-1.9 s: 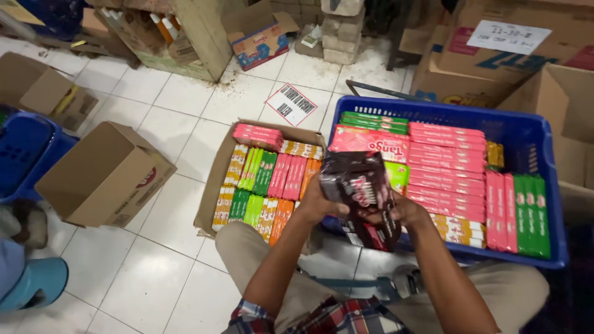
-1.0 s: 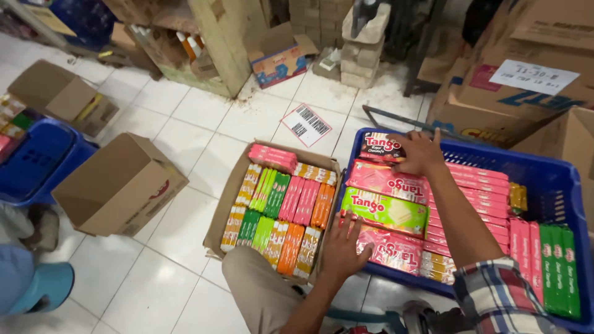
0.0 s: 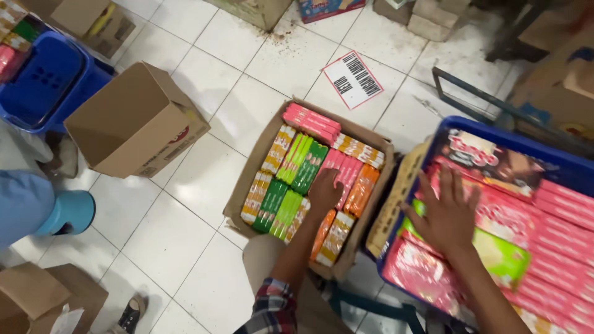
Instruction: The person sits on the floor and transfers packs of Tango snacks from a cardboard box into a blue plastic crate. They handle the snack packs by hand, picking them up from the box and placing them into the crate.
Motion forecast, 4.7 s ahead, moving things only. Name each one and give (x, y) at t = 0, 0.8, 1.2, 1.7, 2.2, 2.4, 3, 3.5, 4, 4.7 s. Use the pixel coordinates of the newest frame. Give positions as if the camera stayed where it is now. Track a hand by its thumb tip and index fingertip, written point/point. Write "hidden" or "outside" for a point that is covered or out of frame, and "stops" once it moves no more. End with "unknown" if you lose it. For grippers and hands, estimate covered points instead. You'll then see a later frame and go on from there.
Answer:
pink Tango wafer bundle: (312, 122) (307, 123) (326, 135) (352, 236) (554, 317) outside (538, 307) stops
left hand: (344, 183)/(343, 170) (325, 143)/(339, 124) (334, 147)/(318, 130) (366, 263)/(317, 232) (417, 324)/(395, 280) (395, 299)/(361, 259) (387, 302)/(371, 261) (324, 262)/(320, 254) (314, 252)/(317, 255) (333, 253)/(327, 249)
right hand: (405, 213)/(421, 177) (408, 209)/(425, 175) (407, 205)/(424, 172) (352, 315)/(400, 254) outside outside/(574, 318) outside/(528, 284) (377, 327)/(376, 323) (376, 331)/(381, 324) outside/(373, 328)

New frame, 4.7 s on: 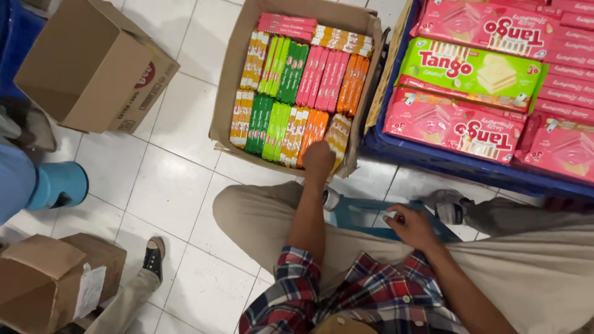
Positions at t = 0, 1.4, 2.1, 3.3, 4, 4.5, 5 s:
yellow and white Tango wafer bundle: (337, 139) (349, 202) outside outside stops
orange Tango wafer bundle: (314, 135) (314, 135) (314, 135) (313, 135) (317, 130) (359, 153) outside
left hand: (335, 158)/(329, 156) (342, 251)/(339, 190) (377, 190)/(371, 173) (319, 151)/(307, 136) (332, 147)/(312, 130) (367, 177)/(337, 152) (493, 247)/(489, 204)
right hand: (387, 224)/(387, 216) (354, 231)/(377, 179) outside (373, 213)/(374, 206) (374, 212)/(370, 201) (389, 199)/(400, 142) outside

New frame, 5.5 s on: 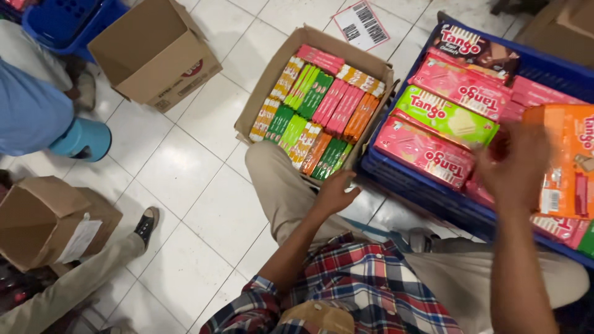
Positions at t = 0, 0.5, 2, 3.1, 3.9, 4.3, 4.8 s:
yellow and white Tango wafer bundle: (304, 145) (306, 137) (313, 136) (477, 120) (475, 133) stops
left hand: (361, 191)/(358, 177) (325, 150)/(315, 141) (322, 149)/(301, 129) (400, 176)/(394, 146) (301, 150)/(289, 140) (293, 147)/(284, 134) (298, 148)/(284, 126)
right hand: (481, 150)/(499, 131) (336, 203)/(333, 198) (339, 208)/(339, 189) (449, 154)/(484, 124) (329, 190)/(332, 178) (330, 225)/(332, 221) (333, 232)/(335, 228)

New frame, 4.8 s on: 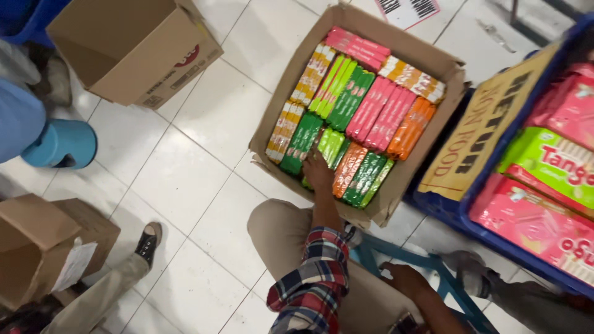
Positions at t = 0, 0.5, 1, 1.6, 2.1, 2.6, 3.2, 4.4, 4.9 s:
lime green Tango wafer bundle: (328, 150) (356, 167) outside outside outside hidden hidden hidden outside
dark green Tango wafer bundle: (301, 144) (301, 144) (301, 144) (301, 144) (301, 144) (301, 144) (306, 134) (334, 146) outside
left hand: (330, 169)/(313, 143) (367, 171)/(337, 145) (519, 302)/(495, 244) outside/(550, 324) (517, 318)/(520, 295) (408, 230)/(397, 223) (317, 153)/(295, 135) (354, 156)/(308, 132) (584, 330)/(533, 255)
right hand: (379, 280)/(378, 271) (380, 260)/(381, 235) outside outside outside (418, 273)/(407, 262) (385, 281)/(380, 290) (397, 268)/(392, 249) outside

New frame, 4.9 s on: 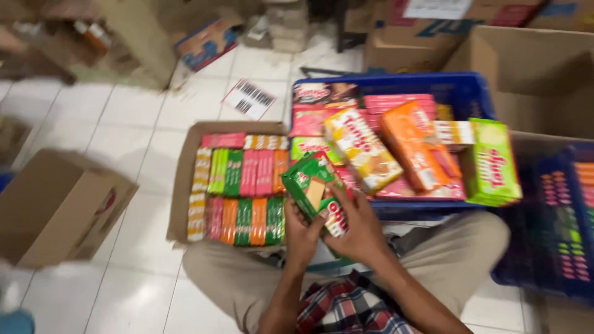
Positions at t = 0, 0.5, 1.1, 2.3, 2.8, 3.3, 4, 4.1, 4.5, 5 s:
dark green Tango wafer bundle: (318, 193) (498, 132) (472, 152) stops
yellow and white Tango wafer bundle: (197, 217) (197, 217) (197, 217) (197, 210) (192, 208) (193, 200) (318, 191) (345, 188) (469, 122) (456, 110)
left hand: (329, 216)/(305, 197) (367, 243)/(363, 231) (359, 243)/(355, 231) (203, 223)/(186, 214) (197, 215)/(177, 210) (203, 206)/(180, 208) (313, 213)/(292, 192) (329, 218)/(314, 192) (339, 235)/(334, 218) (337, 237)/(333, 225)
right hand: (326, 240)/(331, 187) (485, 158)/(515, 117) (455, 139)/(458, 144) (306, 287)/(310, 285) (189, 195)/(165, 199) (299, 273)/(299, 269) (317, 229)/(326, 182) (347, 224)/(362, 173) (472, 158)/(493, 108) (461, 133)/(469, 92)

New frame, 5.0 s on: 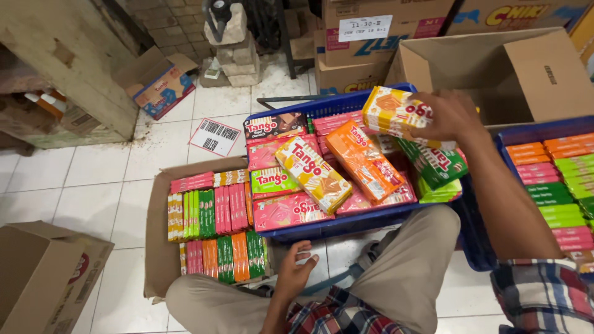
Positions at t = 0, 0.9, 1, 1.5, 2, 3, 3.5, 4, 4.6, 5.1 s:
yellow and white Tango wafer bundle: (407, 116) (351, 120) (356, 119) stops
pink Tango wafer bundle: (238, 206) (238, 206) (238, 206) (238, 206) (238, 206) (240, 232) (241, 244) (238, 239) (278, 184) (286, 195)
left hand: (316, 258)/(311, 246) (295, 247)/(290, 240) (292, 244)/(289, 239) (239, 239)/(238, 240) (239, 237)/(234, 234) (237, 256)/(228, 250) (253, 251)/(228, 240) (238, 250)/(219, 236) (267, 232)/(257, 220) (280, 237)/(261, 227)
right hand: (411, 138)/(411, 100) (347, 109)/(338, 97) (338, 117)/(334, 109) (257, 242)/(254, 237) (256, 231)/(257, 231) (255, 229)/(255, 228) (256, 231)/(255, 227) (248, 255)/(245, 216) (273, 223)/(275, 194) (357, 190)/(366, 149)

